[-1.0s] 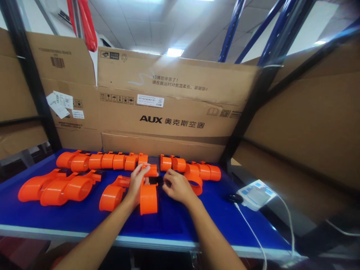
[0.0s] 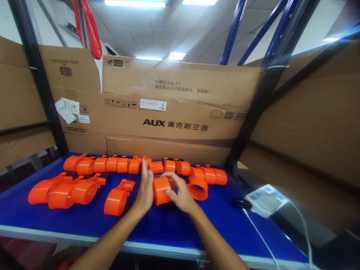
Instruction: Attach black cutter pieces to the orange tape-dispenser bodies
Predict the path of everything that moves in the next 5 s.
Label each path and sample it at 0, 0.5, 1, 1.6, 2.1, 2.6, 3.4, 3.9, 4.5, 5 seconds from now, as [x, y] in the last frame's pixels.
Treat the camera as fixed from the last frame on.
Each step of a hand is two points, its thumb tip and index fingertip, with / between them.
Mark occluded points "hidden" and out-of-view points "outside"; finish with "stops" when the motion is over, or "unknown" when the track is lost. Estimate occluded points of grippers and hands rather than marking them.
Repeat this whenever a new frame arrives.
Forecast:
orange tape dispenser body: [161, 187] [139, 185] [100, 194] [99, 197] stops
orange tape dispenser body: [123, 165] [123, 165] [123, 165] [123, 165] [124, 159] [164, 182] [161, 194] [161, 195] [159, 196] [152, 192]
left hand: [154, 174]/[148, 160] [138, 197]/[150, 171] [94, 202]/[116, 180] [123, 169]/[131, 155] [124, 165]/[132, 148] [160, 191]/[175, 174] [160, 168]/[160, 161] [161, 169]/[160, 163] [160, 168]/[162, 164] [153, 165]/[153, 171]
right hand: [164, 189]/[161, 177] [170, 187]/[162, 171] [167, 180]/[162, 175] [165, 177]/[160, 180] [170, 175]/[162, 178] unknown

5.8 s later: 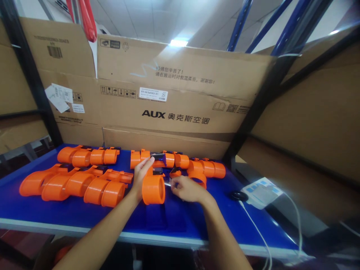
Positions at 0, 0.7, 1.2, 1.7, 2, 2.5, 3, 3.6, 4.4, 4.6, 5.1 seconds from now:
orange tape dispenser body: [153, 185] [156, 189] [159, 195] [157, 197] [157, 193] [161, 193] [159, 194] [158, 197] [155, 195] [153, 192] [156, 193]
small silver cutter blade: [168, 184] [161, 159] [160, 162] [160, 163] [156, 160] [157, 162] [157, 163] [159, 164] [155, 161] [152, 158] [156, 160]
left hand: [154, 158]/[154, 162] [159, 162]/[157, 156] [165, 167]/[162, 161] [165, 167]/[163, 163] [160, 162]/[159, 162] [163, 165]/[161, 164] [163, 165]/[161, 164] [163, 166]/[161, 165] [160, 164]/[158, 161] [156, 160]/[155, 160] [158, 161]/[157, 160]
right hand: [175, 189]/[174, 191] [165, 171]/[165, 161] [166, 172]/[164, 165] [167, 173]/[164, 166] [165, 172]/[163, 161] [168, 175]/[163, 163] [168, 174]/[163, 163] [167, 173]/[163, 168] [173, 166]/[172, 172] [169, 174]/[167, 173] [171, 178]/[166, 174]

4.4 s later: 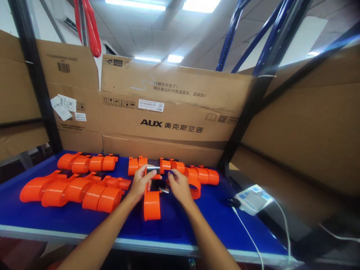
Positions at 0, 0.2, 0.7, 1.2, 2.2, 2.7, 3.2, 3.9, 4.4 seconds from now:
orange tape dispenser body: [152, 201] [150, 198] [153, 199] [151, 201] [139, 188] hidden hidden [150, 199] [152, 205]
left hand: [156, 170]/[155, 168] [153, 167]/[152, 166] [155, 167]/[154, 167] [153, 165]/[156, 169] [141, 160]/[147, 166] unknown
right hand: [169, 172]/[168, 178] [166, 180]/[163, 180] [168, 185]/[163, 181] [167, 175]/[165, 166] [163, 182]/[160, 177] [164, 182]/[162, 179] [162, 189]/[160, 184] [164, 174]/[162, 172] [163, 174]/[162, 174]

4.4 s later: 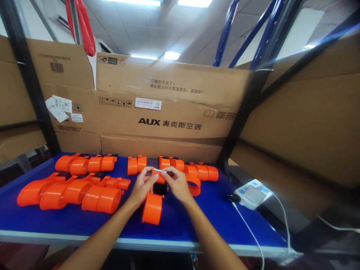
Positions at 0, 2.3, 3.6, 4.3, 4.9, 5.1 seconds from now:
orange tape dispenser body: [152, 204] [155, 173] [122, 163] stops
orange tape dispenser body: [108, 164] [108, 164] hidden [108, 164] [120, 143] [152, 176]
left hand: [157, 174]/[155, 169] [146, 167]/[147, 157] [122, 171]/[126, 156] [109, 172]/[122, 153] [119, 153]/[130, 139] [146, 187]/[163, 174]
right hand: [162, 172]/[161, 172] [159, 185]/[162, 163] [164, 173]/[161, 164] [169, 172]/[165, 163] [163, 172]/[161, 166] [163, 169]/[162, 162]

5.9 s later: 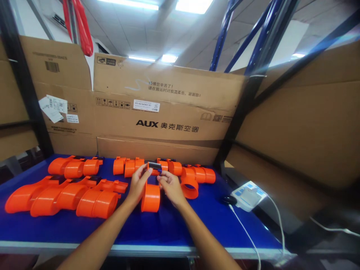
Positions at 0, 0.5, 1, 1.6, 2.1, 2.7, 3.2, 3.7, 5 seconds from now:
orange tape dispenser body: [151, 194] [148, 195] [148, 195] [148, 196] [151, 198] [140, 190] [145, 187] [146, 190] [147, 193]
left hand: [151, 168]/[152, 164] [149, 169]/[149, 162] [149, 170]/[148, 162] [149, 170]/[147, 163] [151, 171]/[150, 166] [141, 164]/[141, 169] [142, 159]/[143, 153] [146, 161]/[147, 156] [151, 164]/[150, 160]
right hand: [156, 176]/[158, 175] [155, 177]/[153, 176] [156, 176]/[153, 174] [156, 177]/[155, 180] [158, 178]/[158, 186] [157, 184]/[156, 181] [142, 197]/[143, 193] [143, 197]/[144, 194] [159, 173]/[160, 163]

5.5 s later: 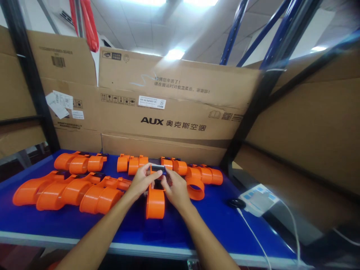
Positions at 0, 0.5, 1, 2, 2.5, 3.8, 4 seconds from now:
left hand: [162, 173]/[159, 169] [160, 169]/[158, 168] [161, 170]/[157, 169] [157, 168]/[156, 169] [160, 171]/[159, 170] [153, 164]/[151, 165] [153, 164]/[151, 165]
right hand: [164, 176]/[162, 167] [163, 176]/[162, 165] [165, 179]/[162, 166] [163, 178]/[162, 168] [164, 179]/[161, 172] [168, 177]/[165, 178] [167, 177]/[164, 177]

